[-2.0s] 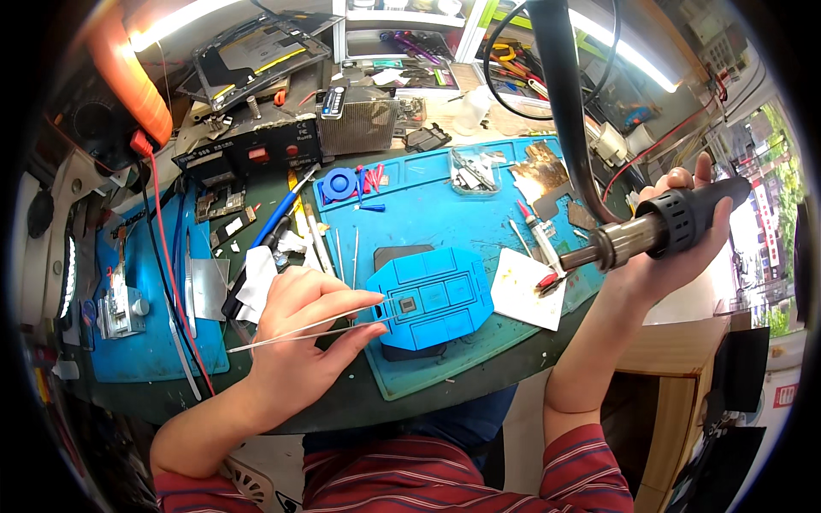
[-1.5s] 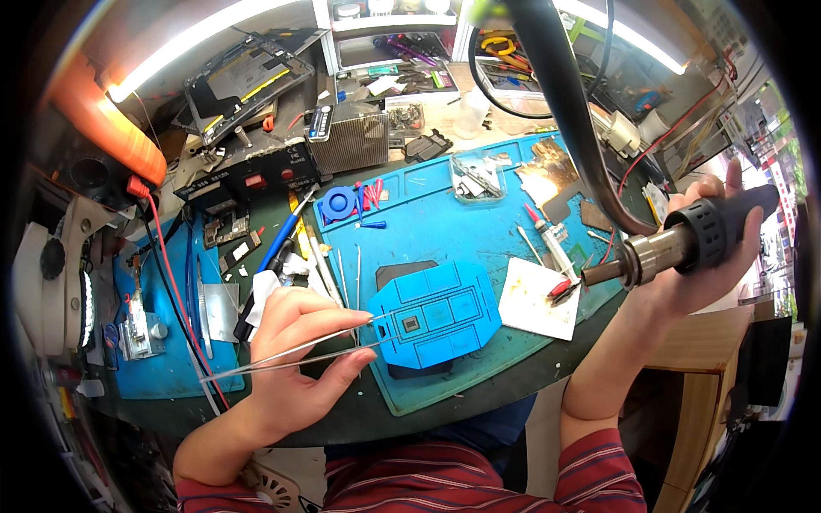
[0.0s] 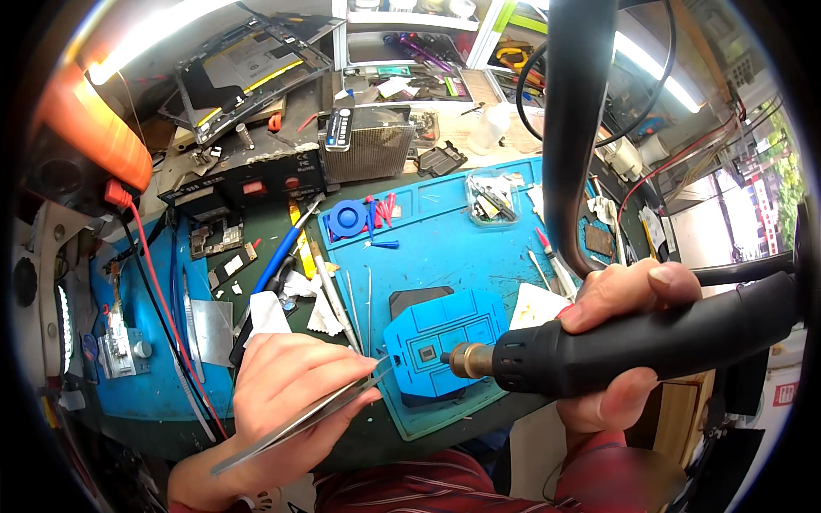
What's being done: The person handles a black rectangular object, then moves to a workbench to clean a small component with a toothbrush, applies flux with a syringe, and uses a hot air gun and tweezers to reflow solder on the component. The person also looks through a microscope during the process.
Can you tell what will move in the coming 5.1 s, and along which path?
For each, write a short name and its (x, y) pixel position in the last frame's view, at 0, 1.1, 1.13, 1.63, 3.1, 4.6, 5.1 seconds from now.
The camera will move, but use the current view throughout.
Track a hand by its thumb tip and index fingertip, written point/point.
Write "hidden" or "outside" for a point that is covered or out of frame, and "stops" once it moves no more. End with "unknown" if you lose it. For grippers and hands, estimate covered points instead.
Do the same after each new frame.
long metal tweezers: (304, 419) (249, 459) (255, 461) (295, 462) (358, 488) (560, 356) (450, 483)
left hand: (374, 395)/(367, 367) (256, 419)/(249, 410) (257, 422)/(250, 412) (284, 418)/(289, 418) (361, 461)/(353, 460) (282, 395)/(275, 383) (309, 405)/(301, 399)

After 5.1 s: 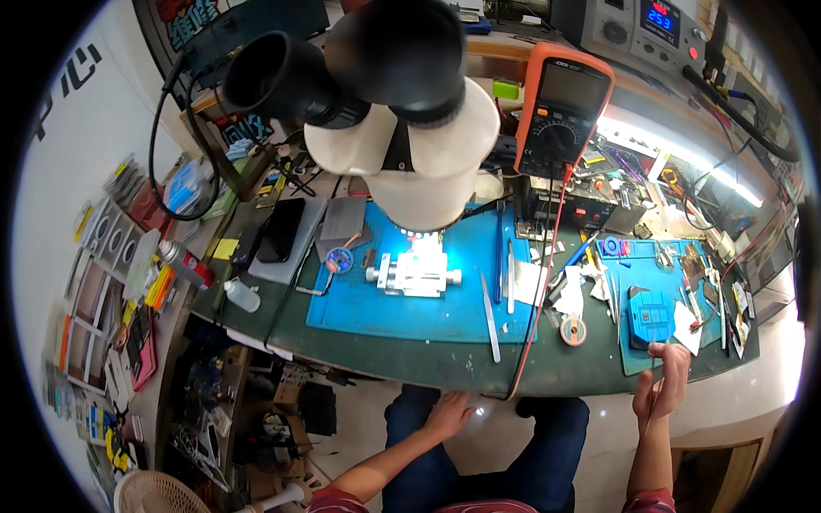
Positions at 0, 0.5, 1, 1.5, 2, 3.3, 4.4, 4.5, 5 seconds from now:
long metal tweezers: (655, 389) (713, 334) (679, 305) (676, 313) (678, 313) (678, 306) hidden hidden hidden
left hand: (472, 409)/(464, 403) (424, 422)/(426, 399) (430, 406)/(420, 381) (411, 413)/(412, 405) (405, 420)/(403, 413) (420, 417)/(413, 401) (380, 296)/(381, 262) (386, 288)/(389, 251) (391, 297)/(397, 258)
right hand: (647, 369)/(665, 342) (696, 322)/(694, 311) (659, 317)/(656, 304) (658, 328)/(657, 312) (658, 330)/(658, 313) (664, 319)/(665, 305) (463, 277)/(469, 255) (472, 284)/(477, 259) (478, 291)/(480, 271)

